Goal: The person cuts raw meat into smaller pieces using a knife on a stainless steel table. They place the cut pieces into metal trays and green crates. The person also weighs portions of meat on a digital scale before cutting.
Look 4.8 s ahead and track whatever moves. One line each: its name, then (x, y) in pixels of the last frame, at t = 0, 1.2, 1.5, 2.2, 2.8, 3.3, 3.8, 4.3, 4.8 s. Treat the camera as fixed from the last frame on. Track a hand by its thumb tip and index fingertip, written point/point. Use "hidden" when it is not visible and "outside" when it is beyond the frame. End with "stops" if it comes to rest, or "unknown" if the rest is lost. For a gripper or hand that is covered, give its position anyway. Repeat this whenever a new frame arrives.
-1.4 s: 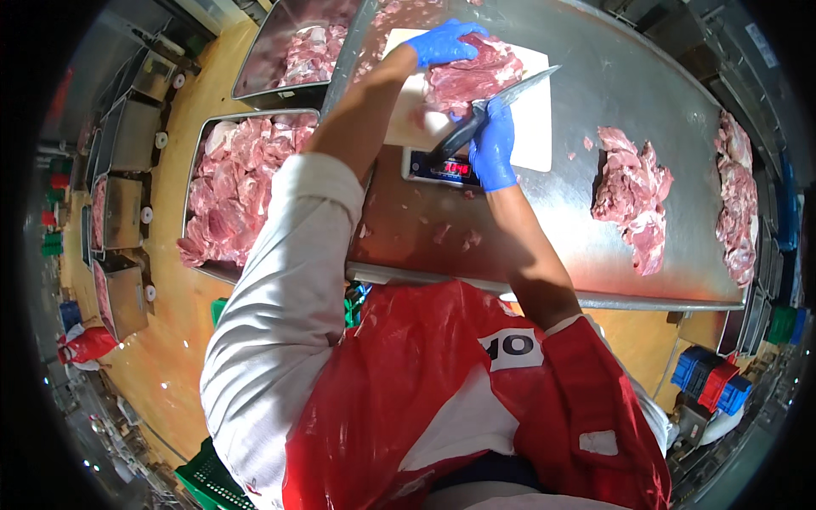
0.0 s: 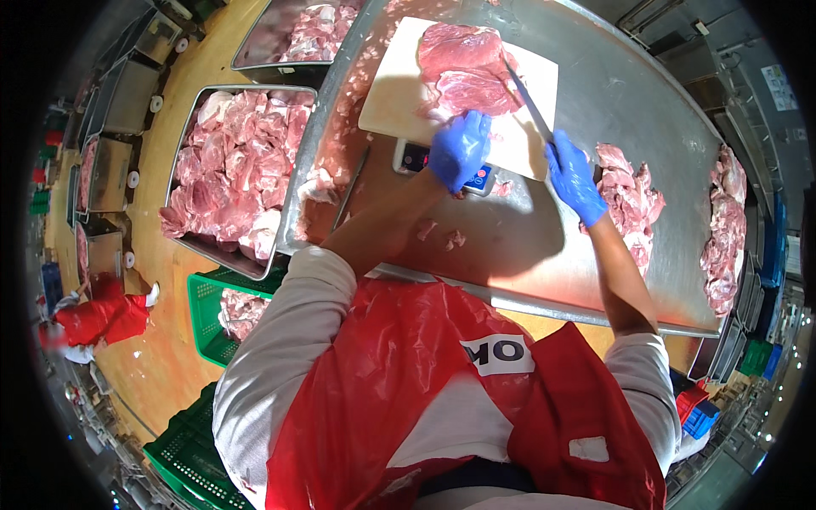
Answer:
black-handled knife: (537, 117) (442, 99) (461, 134) (564, 255) (555, 232) (487, 84) (525, 196) (561, 173) (556, 134)
smooth rounded cut of raw meat: (467, 71) (461, 69) (461, 69) (461, 69) (477, 94) (450, 97) (465, 104) (375, 131) (174, 142)
small oval meat trimming: hidden (391, 107) (371, 102) hidden hidden hidden hidden hidden hidden
left hand: (484, 139)/(487, 121) (385, 121)/(389, 119) (366, 106)/(374, 104) outside (473, 68)/(474, 48) (429, 82)/(430, 73) (426, 99)/(431, 88) (345, 167)/(348, 125) (175, 169)/(170, 153)
right hand: (550, 148)/(555, 142) (453, 118)/(460, 121) (484, 165)/(485, 153) (551, 266)/(547, 273) (541, 240)/(537, 244) (475, 81)/(475, 94) (517, 202)/(516, 211) (562, 168)/(556, 164) (558, 122)/(555, 122)

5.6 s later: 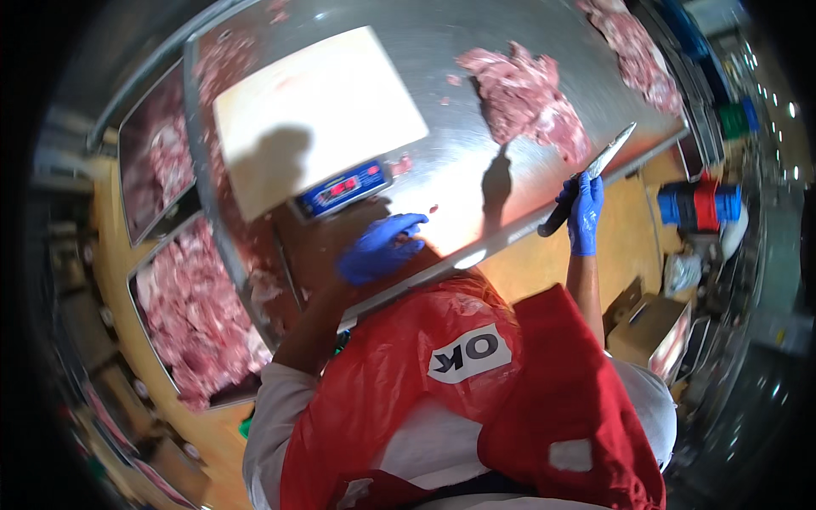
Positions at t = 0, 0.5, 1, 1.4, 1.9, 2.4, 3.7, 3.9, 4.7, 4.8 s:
black-handled knife: (588, 176) (600, 178) (535, 143) (539, 127) (459, 70) (513, 166) (531, 79) (528, 91) (544, 132) (538, 140)
large ragged cut of raw meat: (525, 98) (557, 104) (519, 90) (507, 73) (496, 73) (528, 95) (538, 118) (527, 121) (524, 135) (520, 141)
left hand: (418, 243)/(422, 219) (513, 135)/(523, 99) (475, 83)/(478, 60) (469, 111)/(461, 68) (449, 97)/(454, 78) (474, 114)/(471, 93) (531, 146)/(540, 120) (508, 142)/(517, 122) (513, 150)/(497, 115) (511, 156)/(484, 117)
right hand: (587, 173)/(581, 179) (597, 177)/(591, 180) (537, 153)/(526, 148) (546, 144)/(546, 139) (474, 88)/(473, 83) (521, 178)/(522, 175) (532, 78)/(527, 78) (527, 92)/(522, 95) (546, 140)/(539, 138) (537, 143)/(529, 141)

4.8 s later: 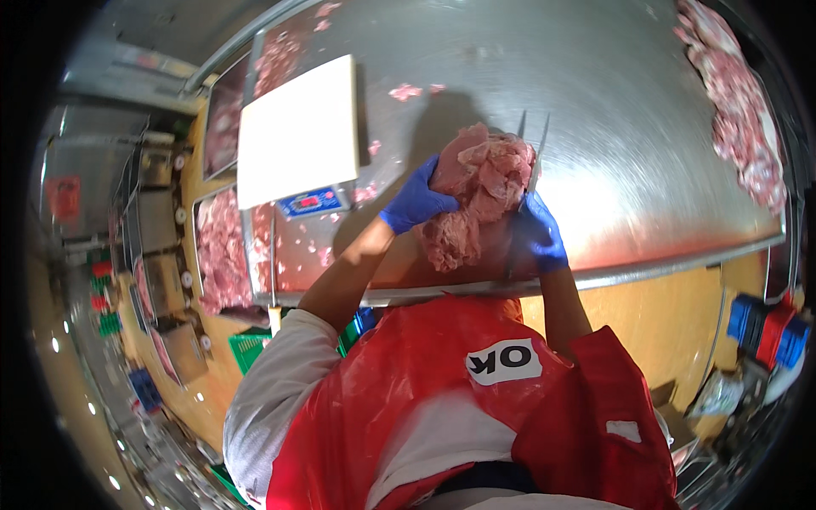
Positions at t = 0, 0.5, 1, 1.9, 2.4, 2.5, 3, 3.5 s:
black-handled knife: (532, 191) (329, 104) (294, 133) (305, 173) (343, 119) (362, 110) (266, 175) (287, 158)
large ragged cut of raw meat: (477, 191) (297, 130) (286, 141) (290, 140) (290, 140) (290, 140) (276, 141) (283, 128)
left hand: (458, 206)/(454, 154) (283, 115)/(291, 97) (289, 170)/(263, 149) (257, 178)/(255, 167) (136, 150)/(123, 147) (167, 157)/(157, 144) (261, 117)/(254, 97) (282, 172)/(261, 152)
right hand: (527, 195)/(519, 190) (322, 91)/(321, 94) (297, 146)/(308, 138) (328, 200)/(326, 186) (335, 123)/(347, 129) (351, 111)/(361, 114) (258, 183)/(269, 175) (305, 174)/(307, 165)

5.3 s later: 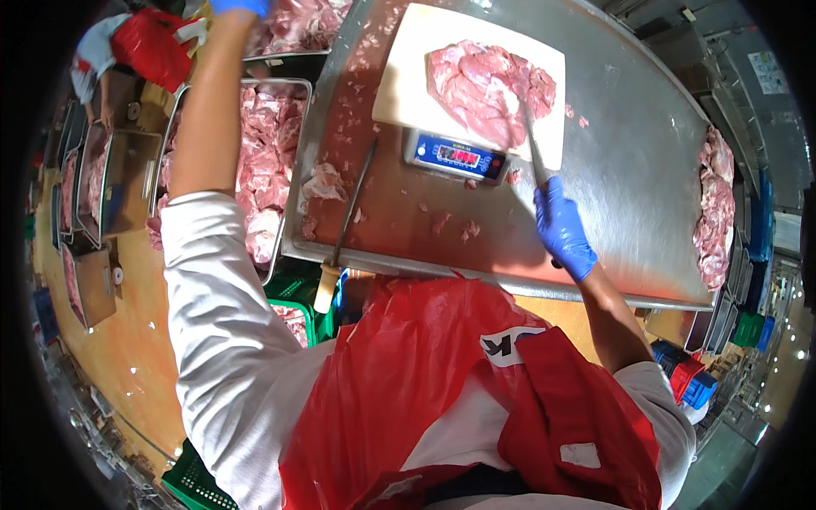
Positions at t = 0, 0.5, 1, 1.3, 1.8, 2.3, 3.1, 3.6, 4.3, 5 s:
black-handled knife: (538, 172) (597, 152) (547, 99) (578, 158) (521, 117) (546, 112) (488, 106) (515, 169) (522, 160) (520, 161)
large ragged cut of raw meat: (490, 89) (490, 89) (494, 80) (503, 72) (507, 68) (501, 70) (509, 69) (491, 69) (502, 73) (502, 73)
ragged strip of meat: hidden hidden hidden hidden hidden hidden (470, 45) (423, 77) (430, 103) (395, 69)
left hand: outside (460, 48)/(435, 29) (465, 72)/(469, 26) (479, 45)/(484, 24) (465, 74)/(464, 62) (503, 61)/(512, 50) (499, 10)/(491, 6) (404, 79)/(404, 64) (407, 96)/(404, 89) (374, 59)/(382, 55)
right hand: (539, 194)/(546, 193) (592, 145)/(586, 149) (546, 93)/(535, 93) (572, 157)/(565, 155) (520, 128)/(522, 132) (542, 107)/(539, 117) (480, 99)/(480, 109) (525, 193)/(529, 187) (539, 175)/(540, 169) (538, 176)/(537, 176)

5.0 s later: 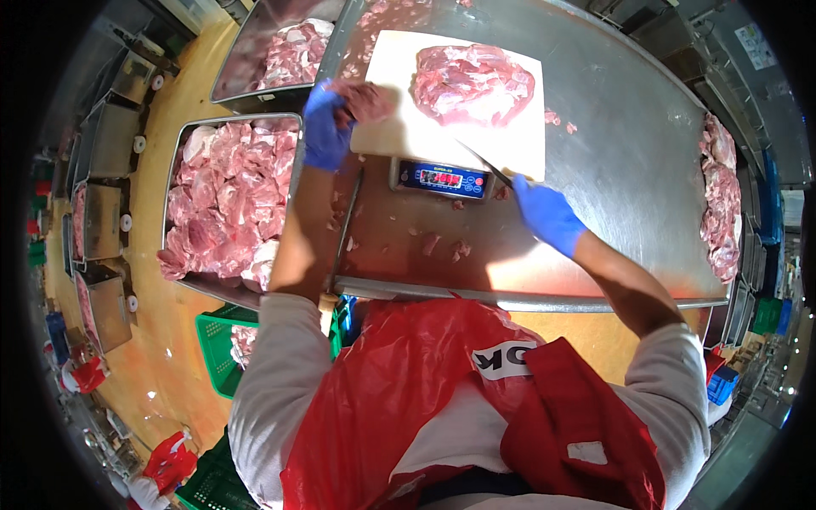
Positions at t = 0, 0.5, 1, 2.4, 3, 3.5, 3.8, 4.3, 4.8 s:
black-handled knife: (500, 176) (595, 217) (575, 166) (450, 153) (519, 209) (545, 92) (491, 57) (492, 158) (434, 113)
large ragged cut of raw meat: (473, 84) (473, 84) (473, 84) (457, 104) (455, 94) (455, 94) (459, 87) (459, 97) (463, 91)
small meat scrap: hidden hidden hidden (420, 132) (337, 75) hidden hidden hidden hidden
left hand: (339, 94)/(346, 89) outside (408, 38)/(415, 21) (418, 134)/(413, 128) (327, 80)/(326, 76) (469, 127)/(419, 80) (473, 135)/(418, 81) (449, 52)/(467, 32) (396, 107)/(394, 90)
right hand: (519, 189)/(520, 188) (585, 221)/(584, 227) (568, 162)/(562, 167) (468, 182)/(471, 174) (534, 226)/(536, 217) (539, 93)/(538, 101) (475, 37)/(474, 48) (494, 158)/(480, 155) (429, 134)/(414, 143)

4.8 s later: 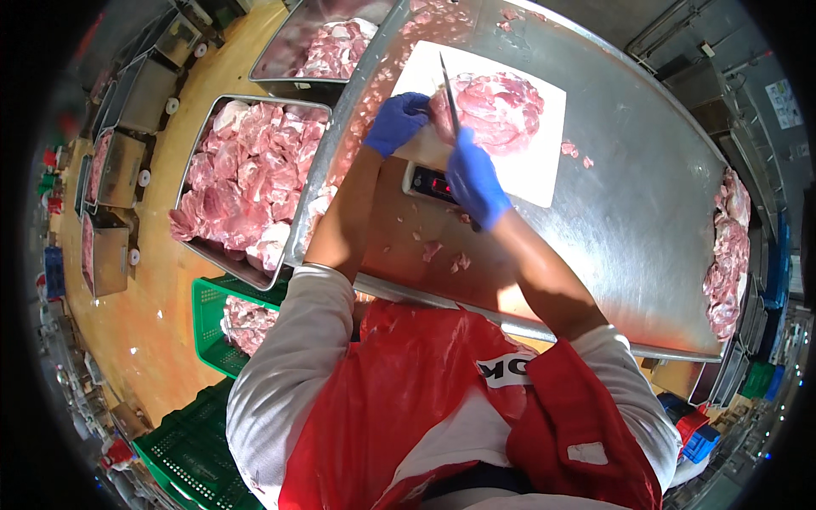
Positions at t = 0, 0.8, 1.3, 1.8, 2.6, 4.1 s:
black-handled knife: (456, 127) (487, 155) (473, 176) (470, 224) (538, 260) (305, 137)
large ragged cut of raw meat: (488, 112) (491, 121) (494, 126) (478, 129) (478, 129) (292, 173)
thin pink meat slice: hidden hidden (443, 152) (408, 155) hidden hidden
left hand: (424, 116)/(424, 100) (452, 138)/(440, 134) (436, 139)/(434, 143) (399, 151)/(401, 153) (277, 25)/(282, 26) (270, 190)/(273, 160)
right hand: (450, 146)/(434, 151) (494, 196)/(502, 189) (485, 215)/(491, 205) (480, 255)/(482, 243) (535, 273)/(539, 275) (300, 145)/(294, 140)

